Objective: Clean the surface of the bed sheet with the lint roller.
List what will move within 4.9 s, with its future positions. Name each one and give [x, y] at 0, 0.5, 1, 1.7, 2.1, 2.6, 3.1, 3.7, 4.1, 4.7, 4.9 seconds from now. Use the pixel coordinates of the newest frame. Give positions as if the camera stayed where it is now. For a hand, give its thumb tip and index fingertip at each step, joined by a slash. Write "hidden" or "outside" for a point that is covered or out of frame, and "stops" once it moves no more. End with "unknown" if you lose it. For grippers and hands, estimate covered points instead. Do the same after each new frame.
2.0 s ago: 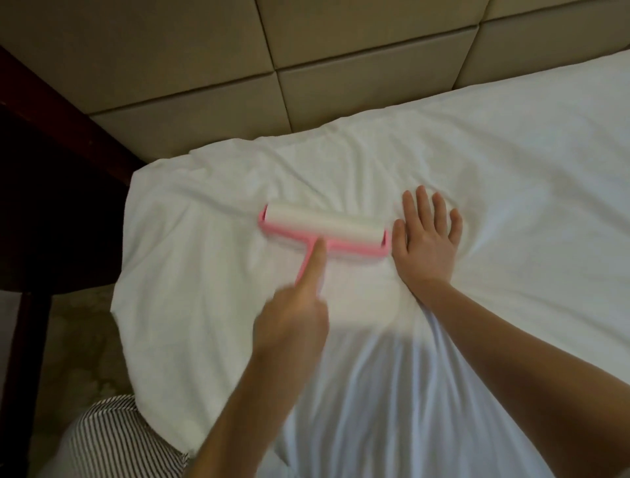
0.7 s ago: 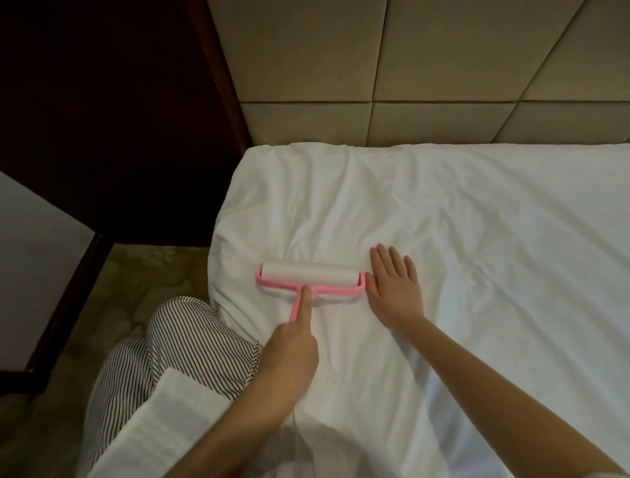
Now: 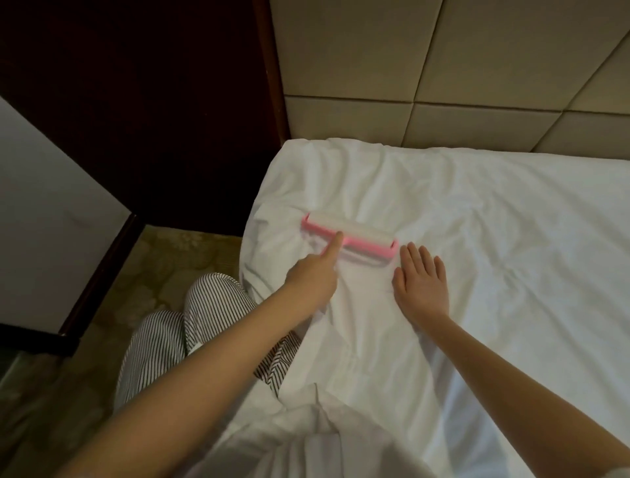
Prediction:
pink lint roller: [348, 239] [276, 241] [282, 227] [284, 236] [297, 171] [297, 180] [313, 180] [314, 199] [323, 191] [319, 221] [315, 256]
left hand: [326, 266]/[341, 227] [269, 262]/[270, 227] [278, 257]/[275, 220] [273, 265]/[273, 227] [293, 198]/[293, 167] [289, 206]/[290, 174] [298, 203]/[307, 173] [301, 231]/[307, 191] [321, 229]/[320, 188] [318, 256]/[316, 214] [309, 301]/[308, 251]
right hand: [400, 269]/[405, 247] [357, 233]/[361, 212] [335, 243]/[340, 218] [347, 236]/[347, 240] [364, 232]/[366, 236] [352, 192]/[360, 197] [381, 187]/[378, 198] [376, 192]/[379, 178] [369, 222]/[373, 205] [369, 263]/[370, 242] [366, 263]/[369, 243]

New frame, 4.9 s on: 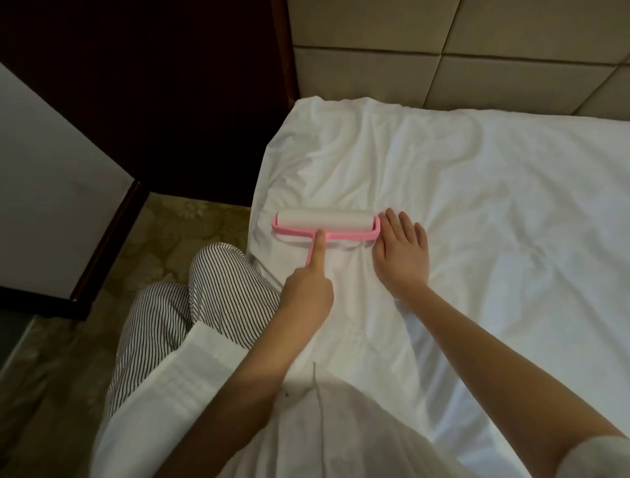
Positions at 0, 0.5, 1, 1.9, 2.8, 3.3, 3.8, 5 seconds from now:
pink lint roller: [325, 228] [321, 252] [322, 238] [303, 311] [300, 333] [296, 398] [284, 427] [414, 311]
left hand: [318, 276]/[317, 223] [314, 305]/[311, 249] [321, 293]/[316, 238] [298, 374]/[287, 319] [290, 376]/[291, 315] [284, 432]/[289, 364] [266, 475]/[278, 402] [401, 357]/[414, 298]
right hand: [381, 236]/[383, 215] [374, 258]/[380, 236] [375, 261]/[382, 234] [379, 259]/[384, 233] [365, 395]/[372, 340] [366, 420]/[371, 355] [365, 420]/[369, 359] [477, 376]/[475, 331]

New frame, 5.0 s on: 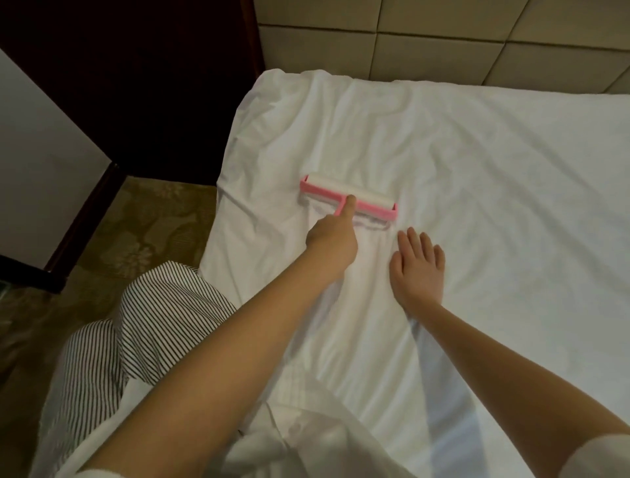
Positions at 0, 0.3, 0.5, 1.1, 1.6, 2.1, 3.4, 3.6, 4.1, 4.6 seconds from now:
pink lint roller: [348, 198] [345, 213] [354, 188] [356, 189] [357, 186] [363, 165] [392, 128] [380, 169] [382, 155] [373, 120]
left hand: [338, 233]/[349, 191] [332, 248]/[343, 205] [344, 225]/[354, 182] [351, 220]/[355, 182] [355, 213]/[357, 179] [359, 194]/[360, 156] [388, 155]/[388, 125] [380, 185]/[374, 168] [379, 180]/[380, 148] [369, 148]/[365, 115]
right hand: [400, 254]/[403, 230] [401, 253]/[402, 232] [403, 254]/[402, 232] [403, 254]/[402, 230] [401, 253]/[401, 234] [401, 251]/[401, 229] [414, 205]/[418, 191] [415, 207]/[418, 195] [413, 209]/[416, 196] [419, 182]/[423, 176]

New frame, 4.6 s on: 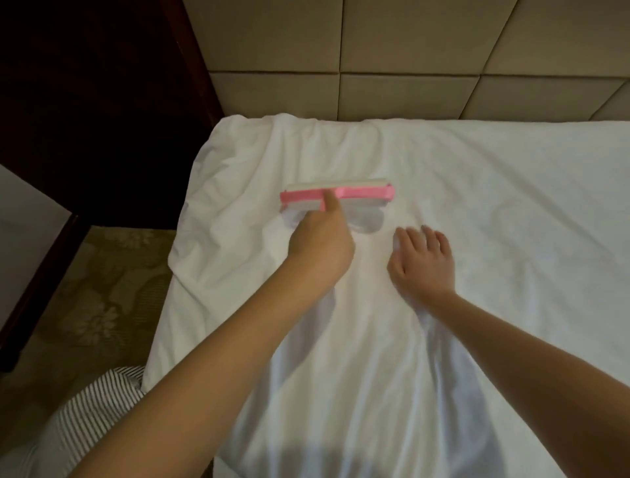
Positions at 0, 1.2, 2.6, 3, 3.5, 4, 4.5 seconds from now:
pink lint roller: [337, 192] [337, 175] outside [298, 404] [293, 406] [287, 382] [160, 368]
left hand: [334, 226]/[327, 185] [335, 219]/[332, 181] outside [286, 472]/[291, 395] [287, 468]/[287, 394] [282, 433]/[284, 368] [137, 407]/[142, 350]
right hand: [399, 250]/[404, 237] [386, 226]/[394, 206] outside/[381, 403] outside/[384, 422] outside/[383, 420] outside/[379, 416] [240, 400]/[250, 356]

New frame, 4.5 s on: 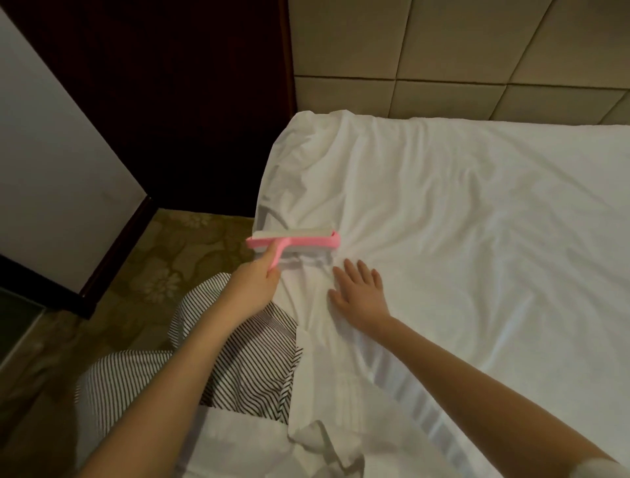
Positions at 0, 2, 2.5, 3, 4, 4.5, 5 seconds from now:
pink lint roller: [292, 240] [277, 226] [298, 205] [292, 171] [287, 174] [281, 159] [324, 127]
left hand: [277, 263]/[280, 229] [267, 244]/[281, 213] [283, 229]/[291, 197] [283, 200]/[290, 169] [270, 196]/[278, 181] [275, 184]/[276, 153] [318, 149]/[321, 123]

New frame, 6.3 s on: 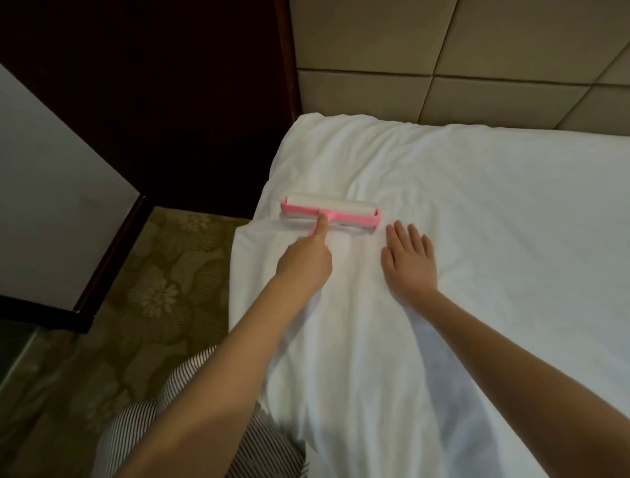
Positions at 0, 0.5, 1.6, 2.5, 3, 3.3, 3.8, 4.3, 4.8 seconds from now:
pink lint roller: [329, 213] [318, 283] [313, 327] [313, 365] outside outside outside outside outside
left hand: [322, 247]/[324, 207] [309, 325]/[310, 276] [306, 372]/[310, 316] [288, 449]/[305, 388] outside outside outside outside outside
right hand: [388, 247]/[391, 224] [385, 357]/[386, 310] [379, 438]/[384, 381] [384, 418]/[388, 377] outside/[375, 476] outside outside outside outside

